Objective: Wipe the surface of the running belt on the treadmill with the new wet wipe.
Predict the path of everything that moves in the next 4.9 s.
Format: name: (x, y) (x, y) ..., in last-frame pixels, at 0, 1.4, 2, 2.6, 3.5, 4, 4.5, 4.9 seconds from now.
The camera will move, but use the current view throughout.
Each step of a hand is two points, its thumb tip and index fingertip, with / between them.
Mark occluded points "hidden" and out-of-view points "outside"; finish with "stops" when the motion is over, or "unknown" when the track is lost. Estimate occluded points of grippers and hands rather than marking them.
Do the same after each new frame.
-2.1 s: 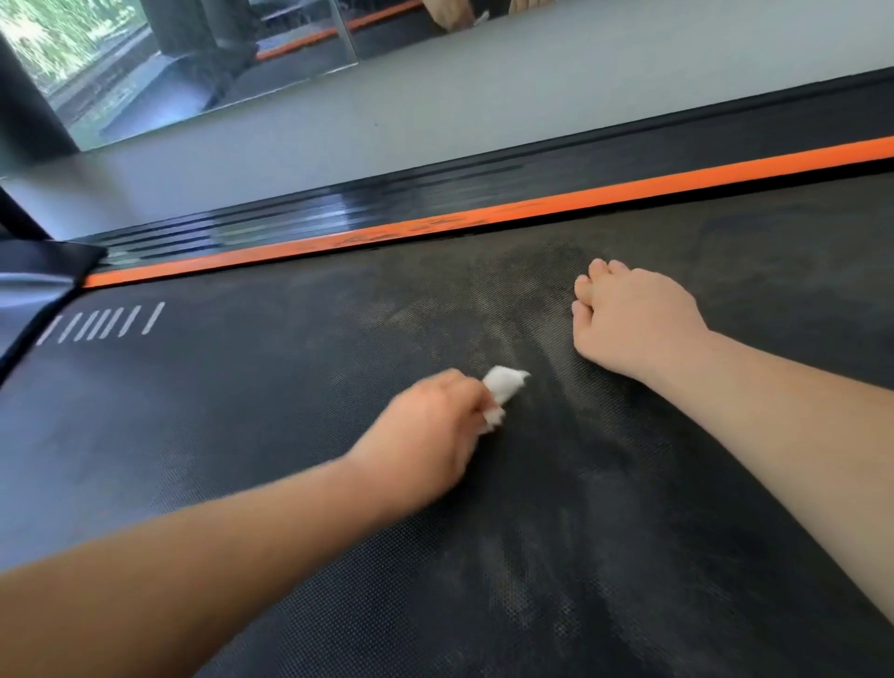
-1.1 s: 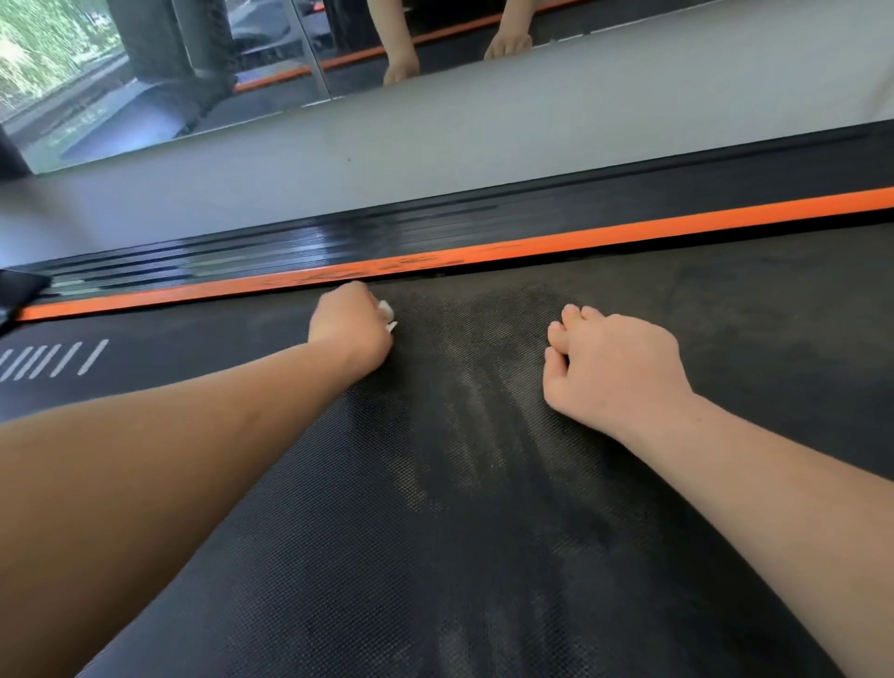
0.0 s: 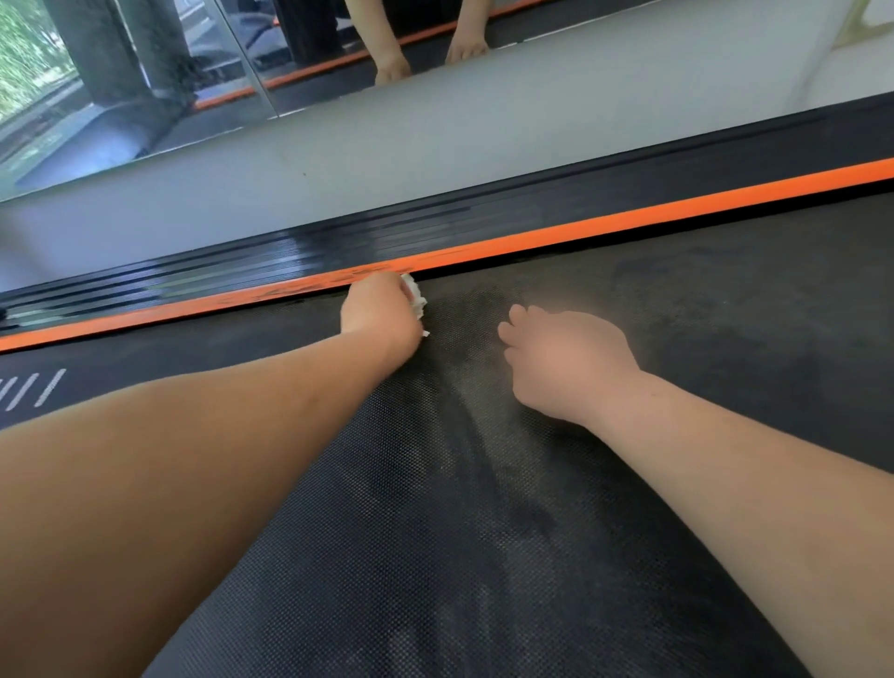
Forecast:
white wet wipe: (415, 298) (469, 331) (540, 410) (514, 468) (527, 640) (401, 644) (392, 655) outside
left hand: (401, 307)/(411, 309) (445, 349)/(463, 348) (490, 425)/(509, 421) (495, 536)/(515, 527) outside/(493, 653) outside outside outside
right hand: (513, 345)/(504, 333) (549, 371)/(548, 373) (574, 414)/(565, 402) (574, 427)/(572, 396) (617, 658)/(595, 630) (609, 664)/(599, 633) outside/(583, 615) outside

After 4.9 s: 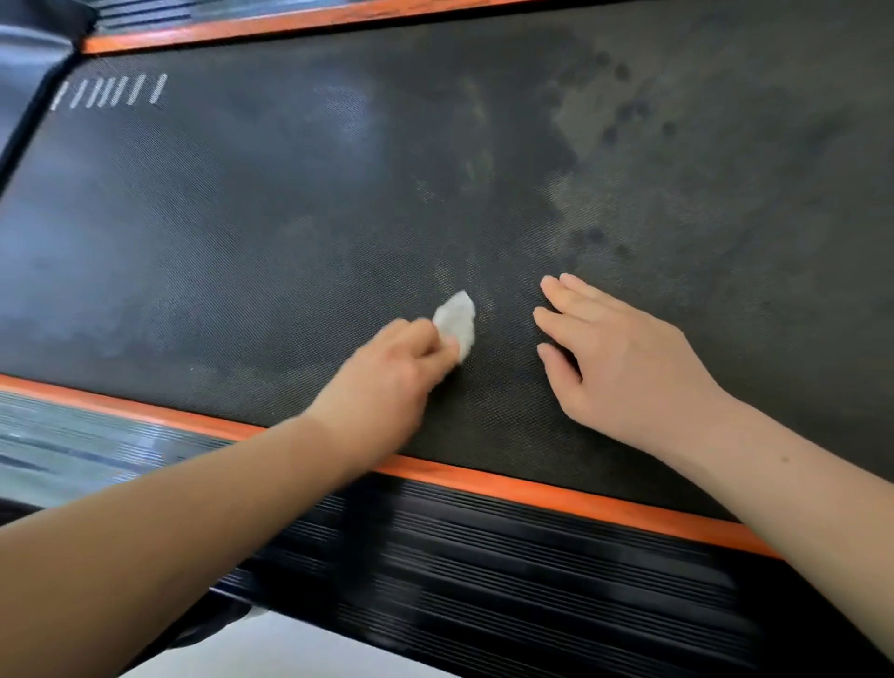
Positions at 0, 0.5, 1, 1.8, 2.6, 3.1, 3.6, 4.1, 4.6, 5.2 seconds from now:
white wet wipe: (455, 324) (519, 405) (505, 375) (576, 352) (506, 316) (479, 422) (589, 371) (582, 426) (616, 438) (488, 425)
left hand: (420, 369)/(451, 346) (480, 421)/(508, 420) (503, 352)/(498, 354) (527, 289)/(505, 264) (525, 377)/(533, 323) (475, 499)/(518, 441) (614, 459)/(656, 400) (565, 434)/(590, 405) (620, 440)/(625, 424) (471, 435)/(474, 446)
right hand: (550, 350)/(544, 319) (543, 394)/(514, 359) (507, 377)/(507, 374) (656, 320)/(663, 291) (649, 321)/(637, 297) (643, 315)/(632, 290) (650, 312)/(636, 289) (650, 312)/(636, 285) (647, 308)/(636, 315) (608, 317)/(605, 289)

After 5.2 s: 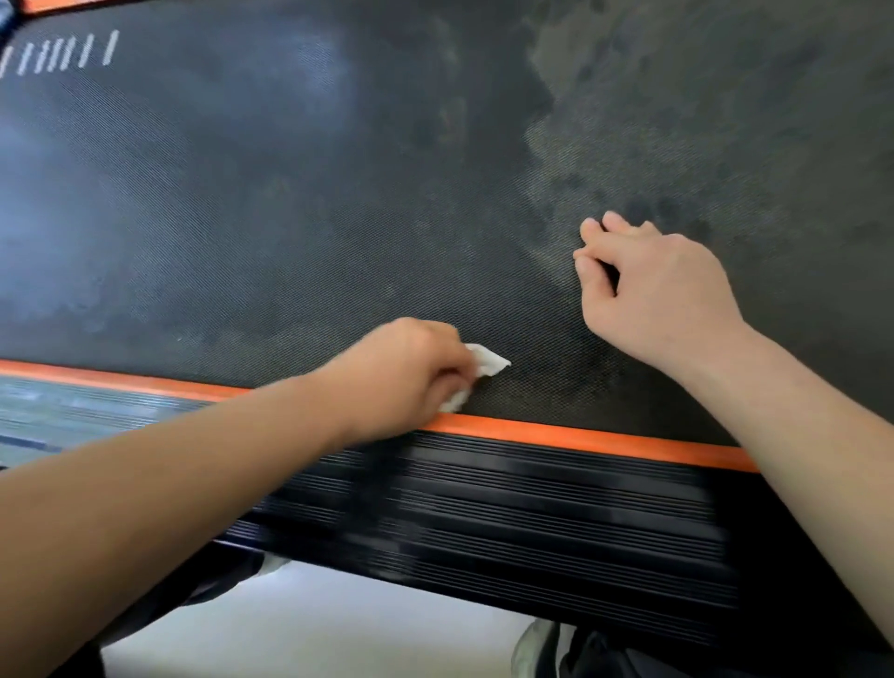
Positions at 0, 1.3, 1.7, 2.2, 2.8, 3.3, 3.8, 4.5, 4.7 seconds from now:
white wet wipe: (476, 370) (361, 331) (291, 302) (363, 325) (419, 323) (580, 269) (550, 284) (556, 288) (662, 358)
left hand: (460, 381)/(465, 393) (326, 350)/(336, 350) (303, 340)/(306, 329) (364, 347)/(363, 361) (405, 315)/(411, 315) (531, 278)/(552, 270) (534, 301)/(548, 305) (549, 311)/(560, 316) (650, 387)/(657, 398)
right hand: (590, 260)/(587, 233) (446, 288)/(468, 253) (373, 336)/(385, 277) (408, 325)/(385, 277) (458, 313)/(432, 240) (607, 274)/(601, 261) (648, 245)/(646, 218) (694, 351)/(690, 255) (693, 351)/(691, 257)

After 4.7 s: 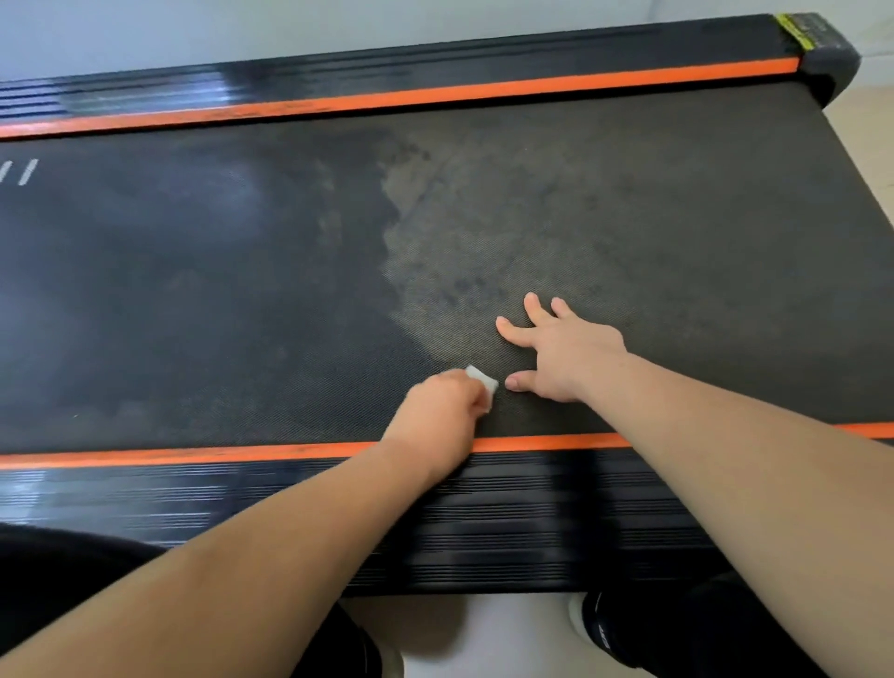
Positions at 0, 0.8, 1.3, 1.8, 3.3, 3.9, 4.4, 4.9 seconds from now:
white wet wipe: (481, 383) (499, 367) (482, 352) (410, 299) (458, 405) (444, 393) (541, 362) (464, 303)
left hand: (475, 405)/(483, 413) (492, 388)/(494, 397) (472, 359)/(475, 356) (421, 304)/(427, 320) (440, 411)/(447, 414) (426, 398)/(436, 400) (507, 355)/(514, 360) (454, 301)/(460, 314)
right hand: (503, 377)/(495, 314) (504, 373)/(496, 312) (503, 376)/(498, 308) (499, 382)/(495, 308) (536, 355)/(517, 316) (537, 351)/(525, 319) (578, 313)/(576, 316) (549, 274)/(548, 277)

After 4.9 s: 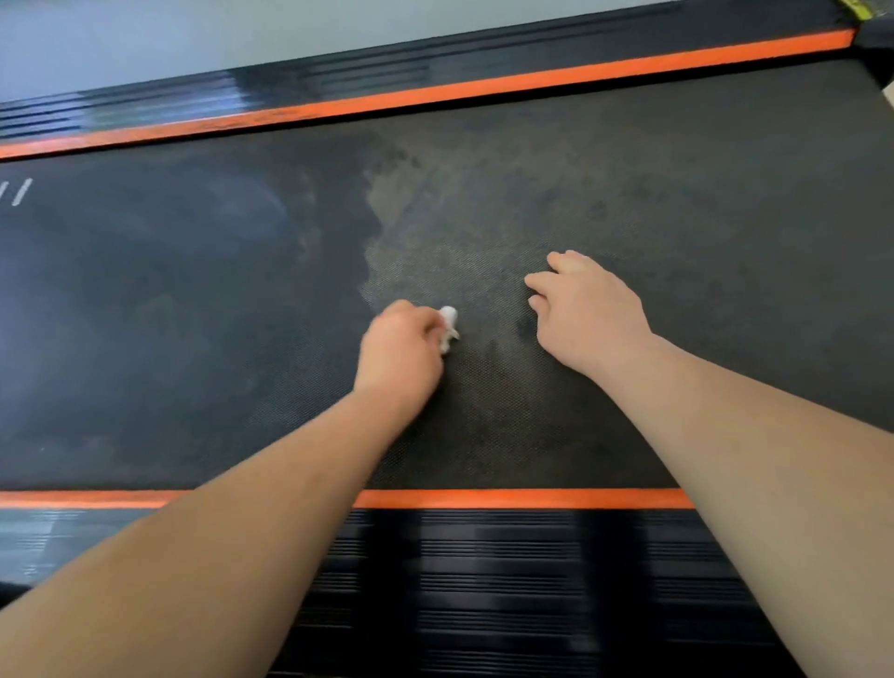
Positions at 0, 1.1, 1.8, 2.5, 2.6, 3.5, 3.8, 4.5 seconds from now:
white wet wipe: (447, 328) (431, 291) (381, 246) (301, 187) (304, 181) (392, 121) (388, 153) (384, 191)
left hand: (435, 326)/(443, 340) (413, 288)/(418, 298) (369, 244)/(378, 254) (285, 193)/(297, 200) (291, 184)/(300, 194) (396, 131)/(400, 146) (379, 149)/(379, 163) (390, 195)/(391, 212)
right hand: (544, 295)/(544, 297) (446, 245)/(447, 234) (432, 227)/(445, 227) (404, 204)/(417, 194) (400, 191)/(416, 183) (420, 179)/(442, 154) (432, 169)/(435, 139) (435, 171)/(437, 140)

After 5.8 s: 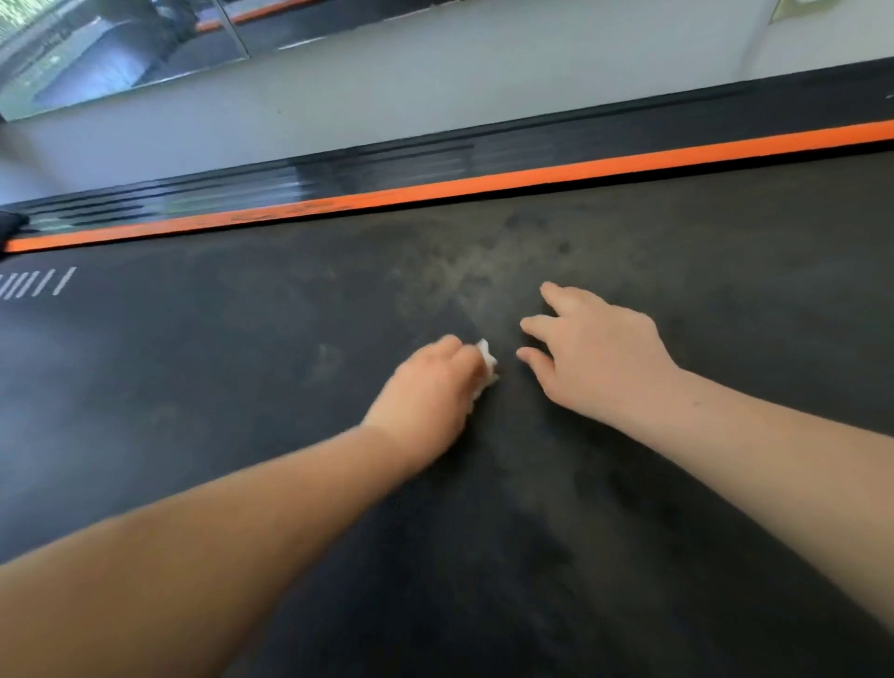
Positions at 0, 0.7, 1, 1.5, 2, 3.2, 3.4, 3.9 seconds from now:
white wet wipe: (485, 363) (513, 413) (498, 399) (544, 448) (621, 545) (596, 629) (605, 609) (649, 595)
left hand: (468, 383)/(467, 381) (504, 440)/(513, 425) (478, 407)/(497, 411) (545, 477)/(571, 489) (601, 564)/(616, 569) (575, 644)/(595, 634) (580, 603)/(590, 608) (628, 587)/(640, 576)
right hand: (523, 342)/(534, 333) (563, 387)/(564, 354) (582, 434)/(576, 390) (633, 449)/(625, 413) (653, 483)/(643, 445) (664, 567)/(647, 517) (667, 544)/(653, 504) (688, 518)/(670, 489)

